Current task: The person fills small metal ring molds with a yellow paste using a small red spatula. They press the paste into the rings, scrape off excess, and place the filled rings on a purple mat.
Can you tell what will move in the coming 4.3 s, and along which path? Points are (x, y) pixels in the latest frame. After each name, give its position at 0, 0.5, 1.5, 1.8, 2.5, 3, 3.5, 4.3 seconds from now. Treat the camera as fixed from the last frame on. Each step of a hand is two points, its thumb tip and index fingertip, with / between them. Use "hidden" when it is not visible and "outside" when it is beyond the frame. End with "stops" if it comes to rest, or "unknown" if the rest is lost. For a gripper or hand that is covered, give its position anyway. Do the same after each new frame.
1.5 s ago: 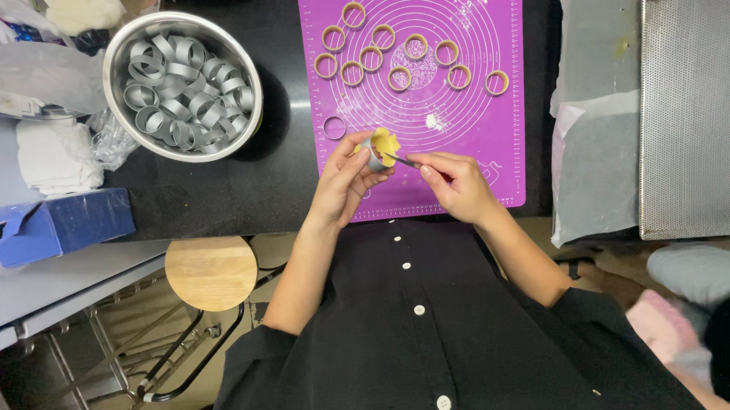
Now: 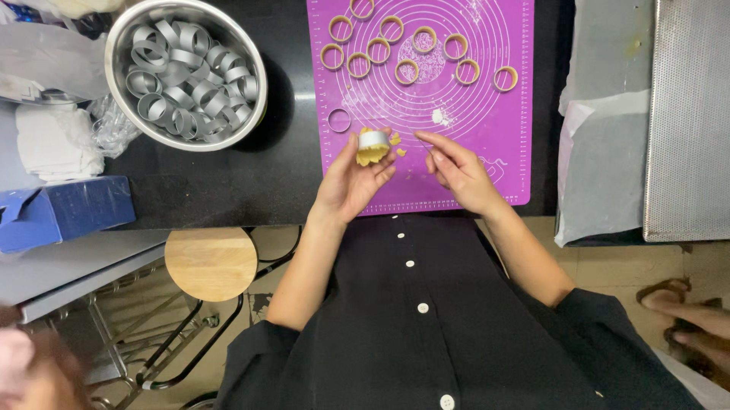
small red-handled spatula: (433, 151) (426, 160) (415, 167) (416, 163) (426, 158) (423, 154) (418, 158) (457, 152)
left hand: (350, 137)/(385, 133) (376, 153)/(371, 120) (368, 155)/(379, 128) (364, 148)/(375, 121) (369, 150)/(375, 121) (372, 153)/(380, 121) (357, 140)/(380, 126) (355, 138)/(373, 136)
right hand: (434, 157)/(418, 134) (422, 163)/(411, 139) (413, 168)/(409, 128) (414, 165)/(411, 125) (417, 159)/(410, 120) (415, 156)/(407, 120) (415, 162)/(405, 126) (401, 170)/(417, 114)

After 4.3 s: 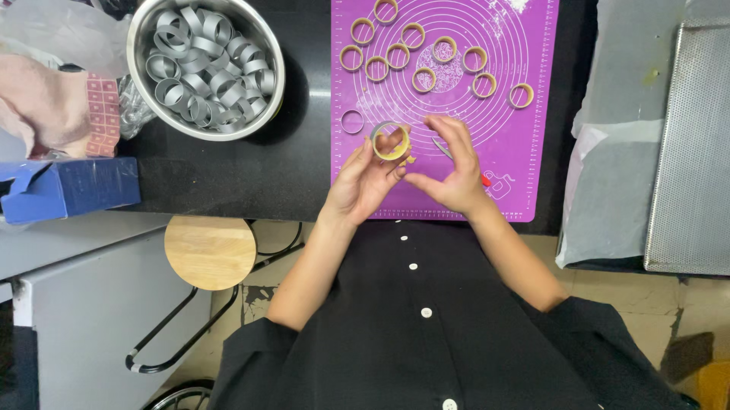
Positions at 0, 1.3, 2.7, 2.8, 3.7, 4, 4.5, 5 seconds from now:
small metal ring mold: (390, 141) (399, 163) (496, 124) stops
small metal ring mold: (352, 122) (352, 122) (352, 122) (352, 122) (354, 121) (350, 124) (346, 144) (411, 155)
small piece of yellow dough: hidden hidden (394, 154) (394, 156) (424, 153) (422, 154) (425, 150) (429, 145)
left hand: (367, 141)/(385, 141) (375, 168)/(400, 164) (371, 164)/(364, 133) (361, 158)/(355, 133) (357, 138)/(357, 107) (359, 138)/(349, 109) (345, 153)/(339, 131) (419, 179)/(408, 138)
right hand: (409, 177)/(431, 123) (390, 186)/(399, 115) (389, 163)/(385, 140) (391, 160)/(389, 153) (419, 159)/(424, 148) (413, 167)/(428, 136) (419, 168)/(416, 155) (437, 158)/(432, 140)

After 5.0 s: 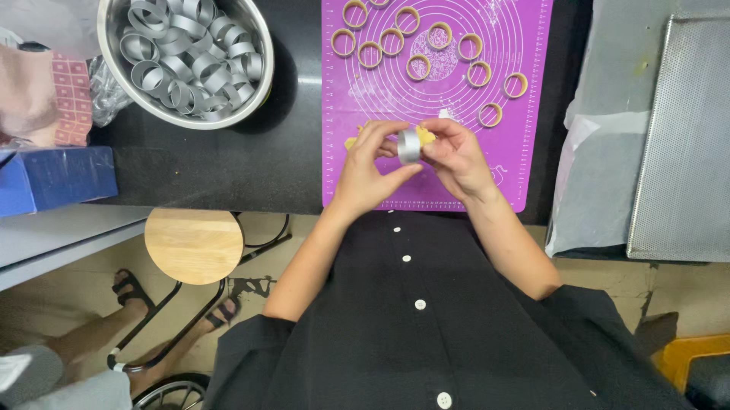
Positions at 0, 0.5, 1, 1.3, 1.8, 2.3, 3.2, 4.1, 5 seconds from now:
small metal ring mold: (408, 146) (450, 165) (451, 169) (450, 166) (450, 170) (453, 167) (443, 155) (454, 166) (456, 166)
small piece of yellow dough: (424, 136) (436, 172) (437, 176) (433, 169) (435, 176) (433, 171) (427, 156) (435, 173) (437, 172)
left hand: (414, 170)/(404, 129) (445, 190)/(454, 141) (452, 196)/(456, 144) (451, 196)/(454, 144) (451, 197)/(458, 148) (455, 198)/(459, 143) (444, 184)/(442, 133) (461, 196)/(450, 142) (458, 194)/(451, 143)
right hand: (433, 149)/(427, 130) (438, 161)/(433, 147) (436, 166)/(428, 157) (437, 159)/(427, 150) (439, 166)/(428, 158) (436, 160)/(428, 154) (443, 155)/(432, 136) (438, 158)/(436, 145) (441, 163)/(431, 152)

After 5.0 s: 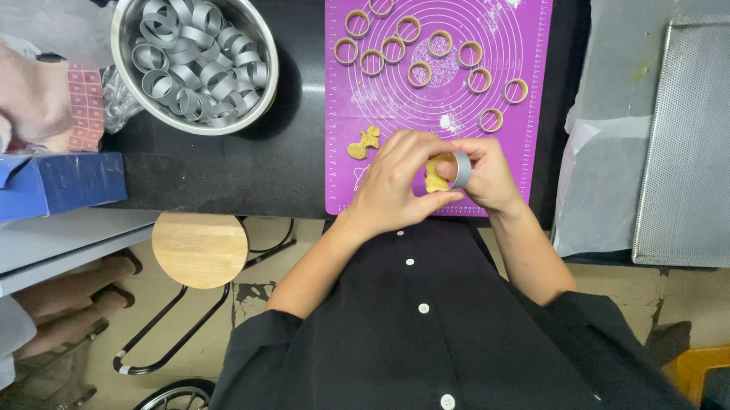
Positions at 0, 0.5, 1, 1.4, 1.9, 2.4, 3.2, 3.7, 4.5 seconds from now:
small metal ring mold: (455, 170) (457, 170) (458, 174) (434, 153) (444, 156) (460, 167) (461, 173) (459, 174) (461, 180)
left hand: (457, 197)/(450, 147) (457, 196)/(454, 146) (455, 197)/(463, 152) (443, 176)/(435, 135) (450, 182)/(438, 134) (462, 194)/(458, 141) (465, 200)/(458, 148) (463, 199)/(448, 154) (450, 202)/(464, 161)
right hand: (441, 167)/(432, 156) (442, 161)/(435, 155) (442, 167)/(438, 157) (449, 156)/(451, 144) (452, 153)/(457, 137) (448, 164)/(447, 145) (446, 167)/(440, 154) (448, 165)/(439, 160) (447, 174)/(444, 164)

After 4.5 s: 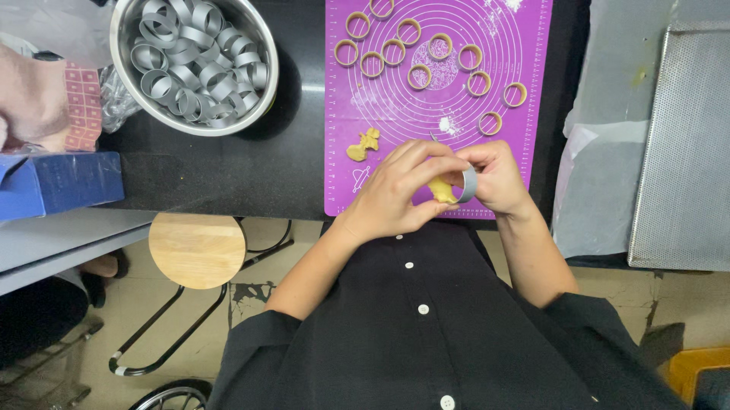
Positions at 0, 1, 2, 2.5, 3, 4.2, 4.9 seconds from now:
small metal ring mold: (461, 183) (460, 178) (431, 164) (424, 169) (420, 162) (455, 177) (456, 186)
small piece of yellow dough: (441, 189) (443, 172) (442, 157) (433, 172) (434, 160) (442, 180) (446, 193)
left hand: (449, 205)/(464, 165) (461, 209)/(457, 152) (436, 188)/(427, 146) (416, 161)/(433, 152) (406, 153)/(426, 138) (445, 198)/(463, 160) (441, 201)/(470, 175)
right hand: (446, 177)/(443, 167) (444, 177)/(431, 179) (436, 167)/(431, 148) (436, 160)/(439, 147) (464, 135)/(454, 122) (452, 170)/(434, 163) (450, 183)/(439, 178)

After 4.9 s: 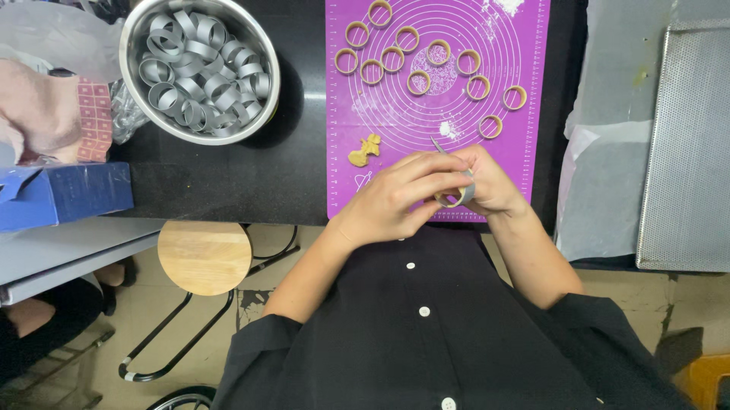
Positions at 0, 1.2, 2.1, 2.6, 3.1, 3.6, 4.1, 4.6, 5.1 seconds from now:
small metal ring mold: (456, 189) (451, 178) (435, 174) (369, 177) (322, 168) (341, 153) (381, 157) (372, 151) (421, 164)
small piece of yellow dough: (446, 196) (451, 179) (431, 174) (375, 178) (323, 167) (342, 153) (383, 158) (373, 152) (415, 165)
left hand: (440, 204)/(468, 178) (450, 205)/(456, 146) (437, 211)/(426, 140) (365, 179)/(366, 155) (304, 169)/(318, 153) (320, 152)/(337, 137) (359, 155)/(381, 135) (349, 145)/(367, 126) (430, 189)/(409, 146)
right hand: (450, 187)/(440, 182) (440, 176)/(431, 175) (418, 166)/(418, 155) (389, 178)/(382, 148) (383, 141)/(378, 132) (398, 153)/(398, 141) (405, 155)/(397, 143) (417, 143)/(413, 135) (429, 160)/(429, 146)

